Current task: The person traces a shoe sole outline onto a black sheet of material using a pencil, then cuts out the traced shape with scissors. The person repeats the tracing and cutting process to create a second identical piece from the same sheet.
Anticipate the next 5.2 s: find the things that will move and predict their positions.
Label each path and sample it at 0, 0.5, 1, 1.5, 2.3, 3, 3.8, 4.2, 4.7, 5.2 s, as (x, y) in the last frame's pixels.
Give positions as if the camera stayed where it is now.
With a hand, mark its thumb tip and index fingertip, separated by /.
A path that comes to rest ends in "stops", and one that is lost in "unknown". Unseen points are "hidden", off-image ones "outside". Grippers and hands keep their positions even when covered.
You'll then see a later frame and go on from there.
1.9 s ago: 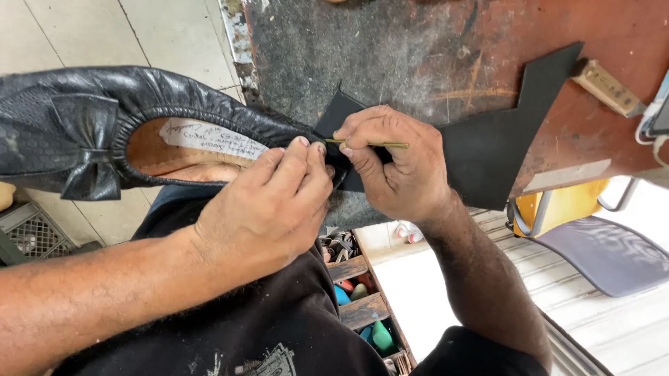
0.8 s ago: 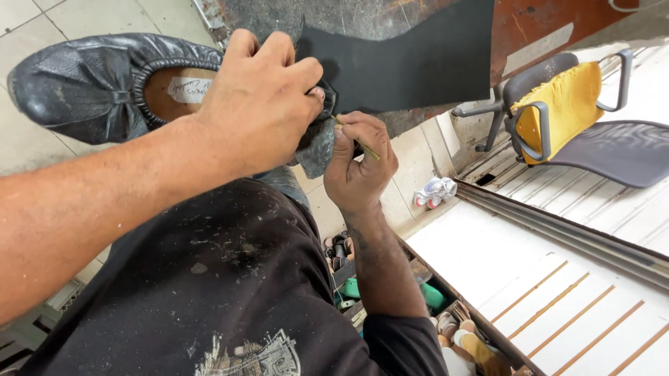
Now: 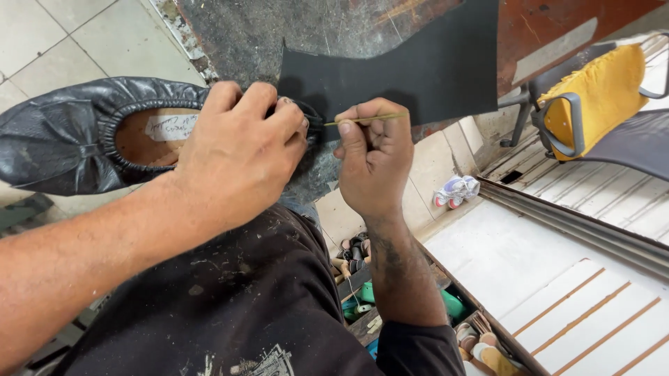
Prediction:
black leather ballet flat with bow: (141, 136) (139, 126) (140, 127) (138, 129) (146, 131) outside hidden hidden outside outside
thin brass-colored marking pen: (363, 119) (331, 67) (306, 49) (358, 101) (395, 163) (404, 89) (342, 0) outside outside outside
left hand: (286, 130)/(276, 150) (303, 129)/(297, 119) (301, 136)/(295, 134) (299, 133)/(298, 115) (288, 140)/(293, 135) (61, 36)/outside unknown
right hand: (350, 121)/(359, 116) (318, 81)/(316, 75) (294, 66)/(296, 64) (343, 104)/(346, 108) (370, 143)/(363, 159) (392, 82)/(402, 77) (331, 34)/outside outside (305, 31)/(313, 15) (347, 36)/(366, 23)

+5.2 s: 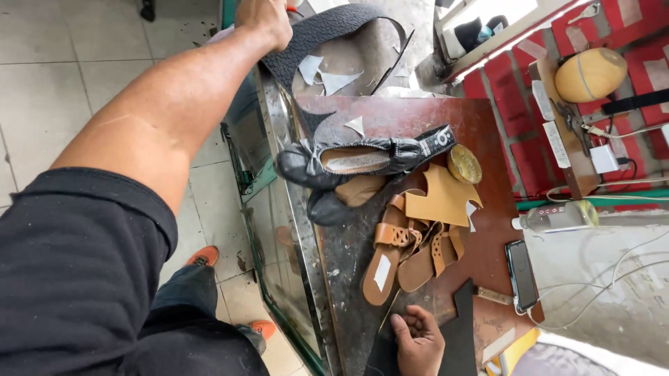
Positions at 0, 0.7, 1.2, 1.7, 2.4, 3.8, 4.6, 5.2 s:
large black rubber sheet: (444, 345) (444, 345) (444, 345) (444, 345) (444, 345) outside outside outside
red-handled scissors: (292, 9) hidden hidden hidden outside outside outside outside
right hand: (396, 316)/(406, 310) (402, 310)/(410, 306) (401, 306)/(409, 302) (411, 305)/(426, 304) outside outside outside outside

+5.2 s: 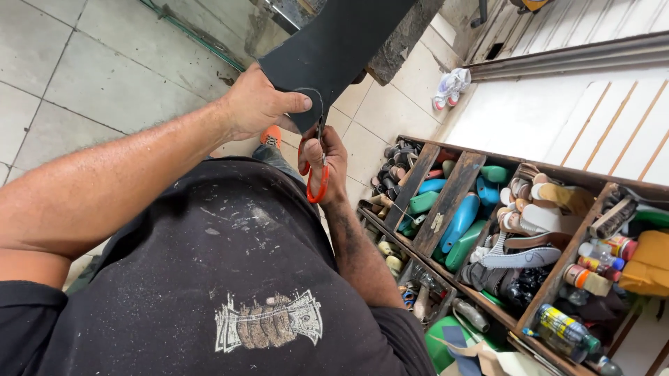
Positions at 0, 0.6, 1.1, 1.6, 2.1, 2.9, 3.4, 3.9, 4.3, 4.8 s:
large black rubber sheet: (340, 37) (342, 33) (346, 24) (353, 29) (356, 32) (356, 43) (363, 52) (377, 49) (384, 36) (396, 44)
red-handled scissors: (319, 151) (316, 151) (317, 146) (315, 144) (312, 138) (311, 131) (313, 123) (311, 107) (315, 99) (329, 97)
left hand: (309, 102)/(310, 98) (311, 108)/(271, 112) (307, 111)/(287, 120) (298, 114)/(291, 119) (290, 118)/(264, 127) (279, 116)/(269, 119) (272, 116)/(267, 114) (269, 81)/(274, 85) (269, 42)/(275, 36) (285, 43)/(283, 69)
right hand: (310, 142)/(303, 140) (309, 142)/(301, 139) (308, 134)/(299, 139) (301, 135)/(302, 139) (296, 133)/(298, 136) (288, 137)/(308, 143) (293, 128)/(300, 134) (292, 104)/(286, 107) (291, 111)/(290, 95) (300, 106)/(299, 93)

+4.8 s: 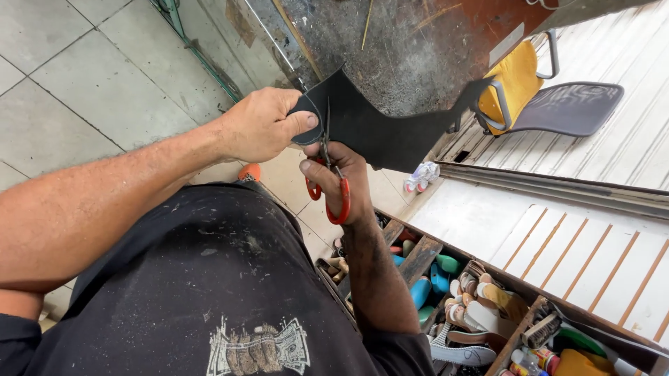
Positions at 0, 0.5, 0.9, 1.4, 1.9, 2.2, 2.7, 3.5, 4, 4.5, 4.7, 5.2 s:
thin brass-colored marking pen: (367, 23) (367, 23) (367, 23) (367, 23) (367, 23) (367, 23) (367, 23) (367, 23) (372, 38) (372, 33) (374, 17) (458, 86)
large black rubber sheet: (392, 138) (400, 137) (402, 143) (399, 127) (405, 113) (413, 110) (414, 99) (396, 100) stops
red-handled scissors: (329, 165) (336, 162) (340, 156) (350, 148) (363, 133) (366, 116) (369, 100) (431, 33) (444, 33) stops
small black rubber heel piece: hidden hidden hidden hidden hidden hidden hidden (301, 55) (318, 52) (337, 56) (340, 55) (361, 47)
left hand: (305, 113)/(296, 131) (314, 109)/(304, 126) (316, 108)/(295, 129) (326, 101)/(302, 121) (340, 90)/(322, 82) (339, 77)/(322, 79) (342, 63)/(317, 77) (299, 51)/(296, 72) (320, 63)/(317, 31) (328, 69)/(323, 39) (326, 72)/(320, 37) (350, 66)/(339, 57)
right hand: (303, 166)/(304, 154) (314, 174)/(313, 165) (317, 167)/(317, 158) (327, 158)/(326, 155) (338, 142)/(340, 138) (337, 124)/(339, 118) (340, 116)/(345, 110) (443, 45)/(435, 26) (389, 23)/(374, 22) (400, 35)/(373, 17) (402, 43)/(370, 7) (470, 86)/(477, 76)

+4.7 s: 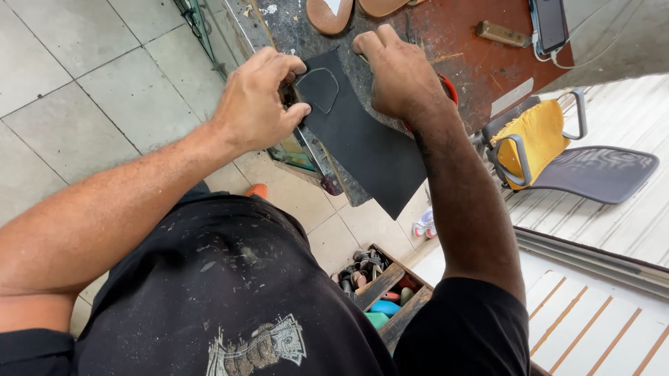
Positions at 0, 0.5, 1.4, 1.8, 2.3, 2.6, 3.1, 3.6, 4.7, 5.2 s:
thin brass-colored marking pen: (364, 59) (435, 116) (423, 191) (402, 172) (362, 93) (347, 82) (348, 86) (344, 91) (368, 88) (374, 72)
small black rubber heel piece: (319, 90) (336, 84) (324, 104) (322, 97) (322, 92) (320, 91) (321, 92) (319, 100) (330, 91) (338, 72)
left hand: (304, 105)/(299, 71) (323, 101)/(312, 92) (304, 117)/(329, 76) (301, 102)/(328, 71) (291, 82)/(320, 42) (296, 85)/(316, 47) (299, 77)/(306, 93) (280, 127)/(303, 99) (280, 137)/(313, 102) (294, 140)/(322, 93)
right hand: (388, 85)/(357, 49) (448, 135)/(453, 125) (403, 194)/(444, 196) (373, 175)/(406, 173) (335, 129)/(354, 103) (329, 117)/(345, 95) (328, 121)/(344, 98) (329, 126)/(344, 104) (338, 112)/(363, 91) (356, 89)/(370, 78)

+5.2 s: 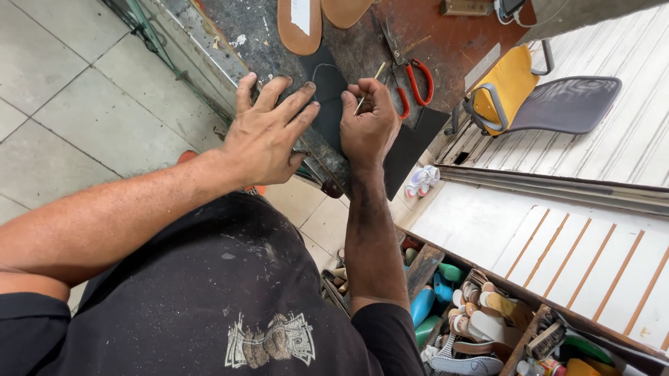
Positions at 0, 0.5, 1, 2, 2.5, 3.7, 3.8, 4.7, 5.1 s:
thin brass-colored marking pen: (369, 89) (370, 89) (370, 88) (373, 89) (376, 88) (376, 82) (377, 82) (393, 82) (387, 73)
left hand: (298, 153)/(317, 106) (301, 148)/(314, 107) (301, 147)/(315, 106) (303, 151)/(315, 101) (309, 147)/(321, 96) (312, 149)/(319, 103) (310, 151)/(326, 98) (347, 157)/(344, 85) (349, 156)/(346, 92)
right hand: (347, 93)/(359, 83) (346, 91)/(359, 84) (346, 90)/(360, 83) (349, 92)/(360, 88) (354, 90)/(363, 85) (354, 87)/(361, 84) (356, 88)/(362, 85) (391, 80)/(392, 75) (378, 71)/(379, 67)

